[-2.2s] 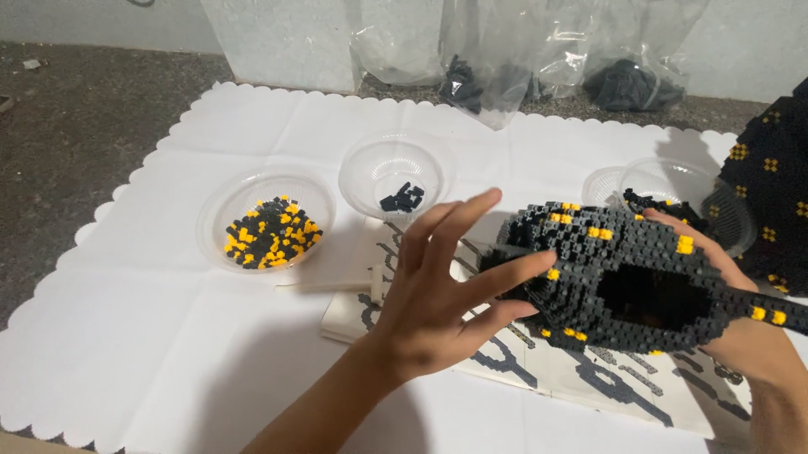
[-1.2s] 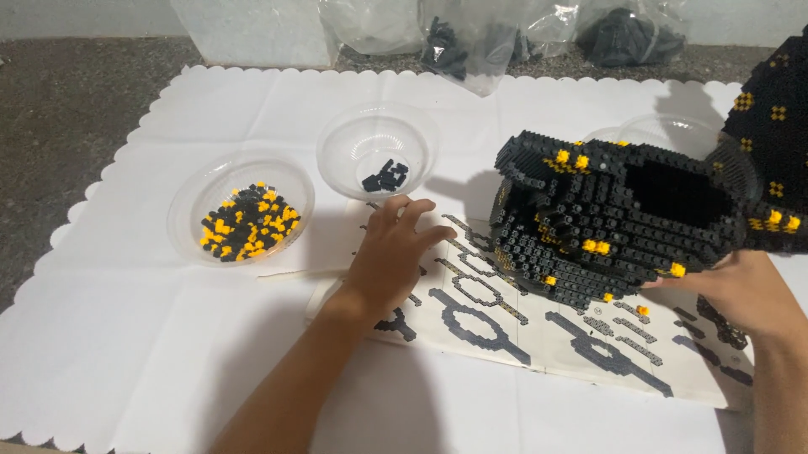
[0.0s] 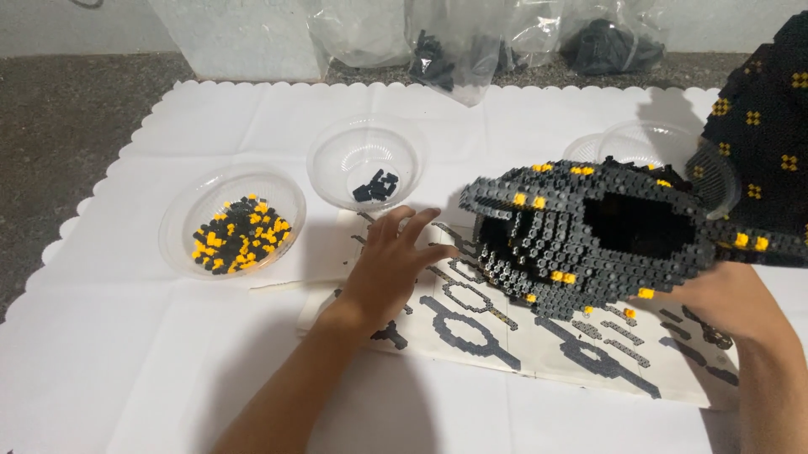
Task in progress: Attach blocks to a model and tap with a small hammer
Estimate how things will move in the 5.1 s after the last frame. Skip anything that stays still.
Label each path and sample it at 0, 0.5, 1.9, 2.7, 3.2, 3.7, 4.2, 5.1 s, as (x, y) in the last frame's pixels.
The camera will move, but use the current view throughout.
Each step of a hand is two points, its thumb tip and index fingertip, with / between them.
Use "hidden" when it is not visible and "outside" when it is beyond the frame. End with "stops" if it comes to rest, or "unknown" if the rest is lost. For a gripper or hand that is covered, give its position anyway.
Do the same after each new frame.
black and yellow block bear-head model: (591, 237) (591, 238) (584, 204) (526, 256) (535, 253) (530, 250) (522, 260) (540, 283)
small black block: hidden hidden hidden hidden (501, 176) (496, 177) (506, 158) (554, 215)
left hand: (386, 265)/(450, 254) (385, 266)/(448, 252) (257, 176)/(267, 168) (372, 127)/(385, 130) (491, 184)/(506, 167) (488, 165)/(497, 156) (497, 162)/(497, 147) (504, 293)/(502, 214)
right hand: (695, 294)/(644, 301) (715, 295)/(680, 300) (616, 248)/(680, 258) (572, 296)/(628, 298) (585, 285)/(639, 274) (591, 268)/(585, 226) (619, 181)/(594, 168) (575, 231)/(563, 222)

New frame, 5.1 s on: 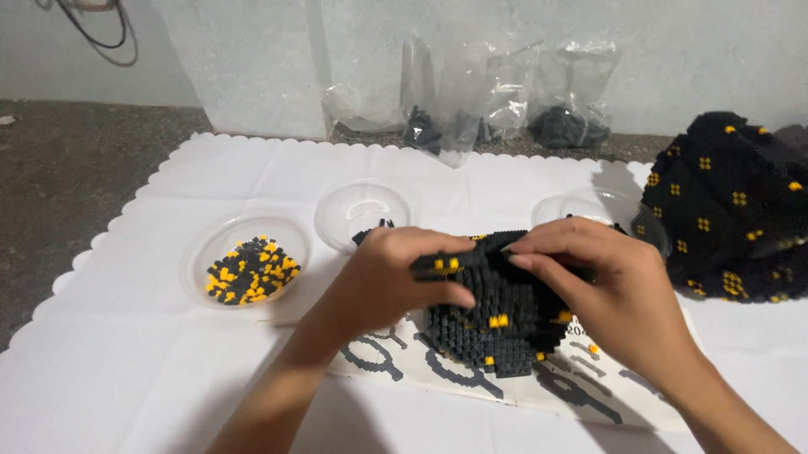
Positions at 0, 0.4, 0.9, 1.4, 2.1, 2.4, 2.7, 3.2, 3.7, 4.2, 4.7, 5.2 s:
black and yellow block bear-head model: (499, 303) (518, 312) (533, 310) (538, 309) (542, 311) (543, 310) (546, 311) (545, 317) (532, 323) (529, 331) stops
small white hammer: (284, 324) (284, 324) (284, 324) (284, 324) (284, 324) (284, 324) (284, 324) (284, 324) (284, 324) (343, 316) (483, 354) (496, 358)
small black block: (508, 251) (512, 303) (526, 317) (527, 312) (524, 307) hidden hidden hidden hidden hidden hidden hidden
left hand: (472, 307)/(470, 250) (493, 348)/(486, 295) (504, 357)/(502, 302) (508, 353)/(507, 303) (511, 355)/(511, 303) (514, 353)/(513, 303) (516, 354)/(515, 303) (515, 359)/(518, 309) (297, 353)/(303, 317) (285, 378)/(311, 328) (363, 396)/(432, 340) (367, 390)/(437, 343)
right hand: (522, 263)/(515, 256) (538, 315)/(523, 305) (552, 327)/(538, 315) (553, 326)/(539, 310) (578, 341)/(539, 316) (567, 420)/(539, 311) (574, 407)/(540, 312) (582, 354)/(554, 319) (519, 357)/(548, 291) (514, 360)/(525, 313) (520, 363)/(524, 314) (518, 363)/(518, 327)

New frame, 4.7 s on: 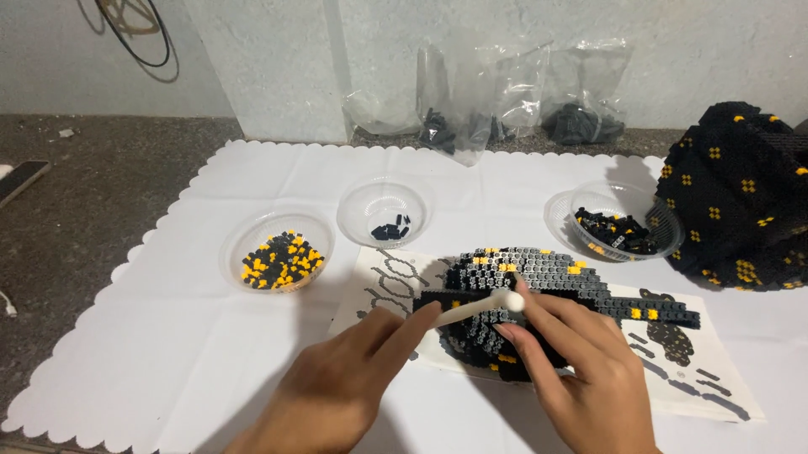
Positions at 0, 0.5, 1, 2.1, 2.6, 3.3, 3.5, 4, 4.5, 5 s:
small white hammer: (465, 311) (472, 314) (462, 310) (447, 310) (415, 317) (426, 321) (445, 324) (455, 321) (354, 301) (309, 318)
left hand: (367, 364)/(428, 312) (370, 357)/(432, 313) (361, 366)/(424, 312) (335, 372)/(403, 314) (320, 371)/(378, 322) (407, 432)/(394, 320) (383, 392)/(414, 325) (402, 395)/(422, 322) (335, 362)/(363, 308) (298, 336)/(327, 318)
right hand: (510, 333)/(514, 288) (508, 332)/(508, 300) (508, 332)/(515, 286) (506, 334)/(541, 257) (509, 330)/(542, 255) (505, 330)/(537, 253) stops

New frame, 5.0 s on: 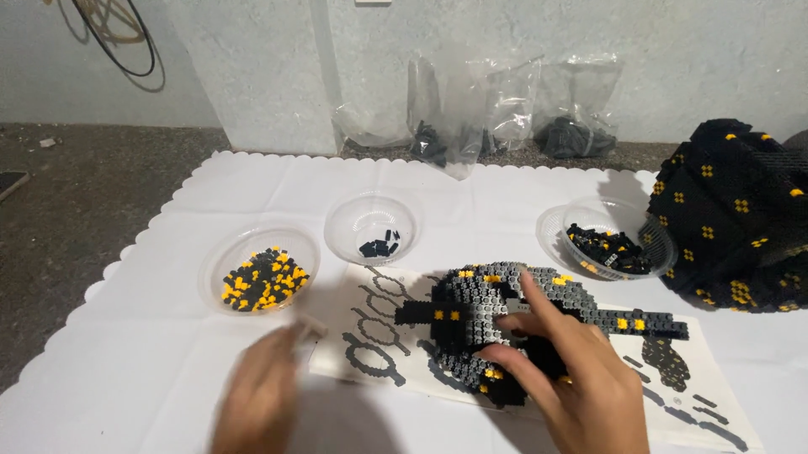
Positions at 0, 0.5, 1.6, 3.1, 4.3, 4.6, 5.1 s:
black and yellow block bear-head model: (511, 328) (513, 330) (551, 284) (563, 288) (556, 303) (554, 305) (571, 319)
small white hammer: (299, 335) (278, 372) stops
small black block: hidden hidden hidden hidden (526, 304) (526, 295) (541, 320)
left hand: (288, 353)/(318, 334) (457, 349)/(464, 280) (465, 278)/(473, 256) (260, 273)/(289, 254) (527, 314)/(544, 304) (527, 305)/(542, 297) (535, 321)/(541, 316)
right hand: (489, 352)/(527, 277) (573, 336)/(607, 290) (655, 281)/(660, 262) (681, 299)/(668, 285) (692, 333)/(683, 260) (681, 416)/(678, 407) (530, 349)/(567, 338)

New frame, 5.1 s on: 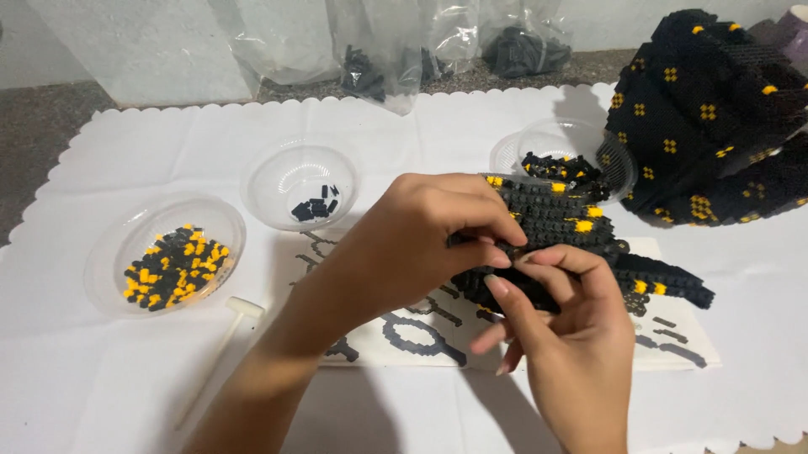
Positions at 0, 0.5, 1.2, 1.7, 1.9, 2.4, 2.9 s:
small black block: (509, 251) (512, 263) (526, 254) hidden hidden hidden hidden
left hand: (502, 253)/(509, 247) (494, 255)/(509, 257) (521, 245)/(542, 241) (499, 252)/(529, 263) (526, 250)/(538, 258) stops
right hand: (499, 283)/(537, 266) (521, 280)/(549, 266) (518, 282)/(554, 262) (521, 282)/(557, 259) (521, 284)/(558, 259) (521, 280)/(558, 255) (527, 272)/(559, 254)

